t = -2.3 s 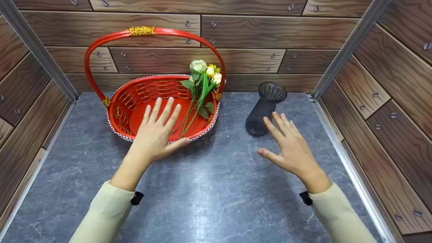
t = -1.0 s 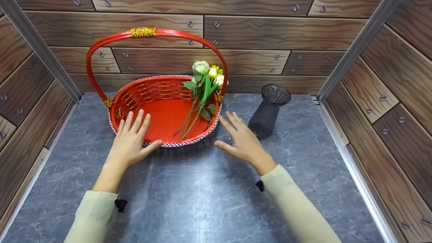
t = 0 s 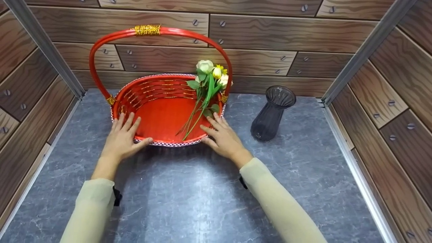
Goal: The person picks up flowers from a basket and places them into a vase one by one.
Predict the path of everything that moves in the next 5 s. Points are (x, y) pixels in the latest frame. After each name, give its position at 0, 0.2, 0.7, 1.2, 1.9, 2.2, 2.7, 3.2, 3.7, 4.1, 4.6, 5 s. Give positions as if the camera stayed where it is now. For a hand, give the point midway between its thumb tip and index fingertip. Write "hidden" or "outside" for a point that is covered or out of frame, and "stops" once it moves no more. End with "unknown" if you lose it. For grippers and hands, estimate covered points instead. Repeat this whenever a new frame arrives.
red wicker basket with handle: (168, 109) (169, 109) (171, 111) (173, 115) (175, 117) stops
right hand: (208, 135) (208, 136) (211, 138) (214, 141) (216, 145) (215, 145) (215, 146) (215, 146) (216, 146) (215, 145) (215, 143) (212, 133)

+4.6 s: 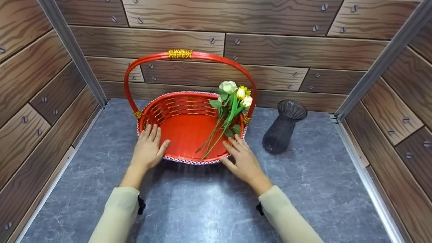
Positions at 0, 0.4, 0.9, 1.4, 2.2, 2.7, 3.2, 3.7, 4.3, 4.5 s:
left hand: (173, 138) (173, 137) (175, 139) (178, 145) unknown
right hand: (228, 152) (225, 143) (233, 130) (234, 129) (232, 129) (230, 129) (228, 128) (227, 126) (232, 122) (232, 124)

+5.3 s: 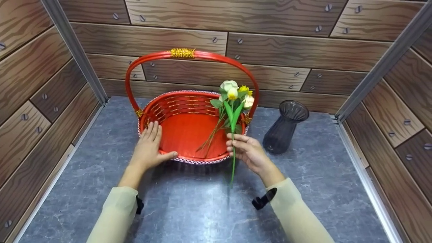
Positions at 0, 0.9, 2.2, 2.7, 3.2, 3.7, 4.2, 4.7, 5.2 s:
pale yellow tulip: (233, 132) (251, 142) (308, 114) (328, 98) (340, 90) (348, 91) (347, 91) (330, 95) (315, 97)
right hand: (236, 141) (250, 155) (300, 120) (319, 104) (328, 97) (337, 96) (337, 97) (321, 101) (310, 104)

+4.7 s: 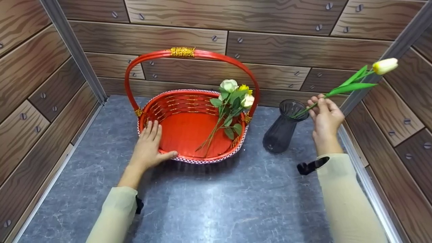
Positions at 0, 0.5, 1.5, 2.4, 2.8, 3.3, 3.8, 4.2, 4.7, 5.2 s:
pale yellow tulip: (331, 95) (315, 97) (290, 106) (287, 111) stops
right hand: (321, 100) (310, 103) (300, 107) (263, 122) (236, 128) (225, 130) (223, 130) (222, 130) (223, 127) (222, 127)

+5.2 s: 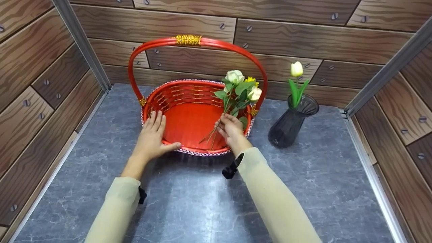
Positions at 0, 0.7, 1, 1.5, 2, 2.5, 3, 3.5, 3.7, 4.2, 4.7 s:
yellow sunflower: (238, 100) (236, 96) (236, 92) (235, 92) (234, 94) (237, 107) (252, 115) (264, 124) (273, 125) (290, 118) (310, 111)
right hand: (227, 119) (228, 118) (227, 117) (227, 122) (232, 129) (244, 144) (262, 154) (273, 161) (278, 162) (286, 156) (296, 145)

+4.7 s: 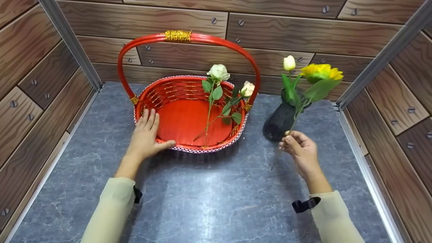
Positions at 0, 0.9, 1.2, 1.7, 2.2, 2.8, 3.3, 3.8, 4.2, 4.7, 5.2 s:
yellow sunflower: (303, 105) (328, 84) (340, 73) (355, 59) (364, 55) (339, 55) (311, 63) (299, 70) (290, 74) (286, 76) (286, 77)
right hand: (290, 139) (303, 110) (311, 99) (325, 84) (328, 81) (315, 87) (305, 93) (299, 96) (293, 100) stops

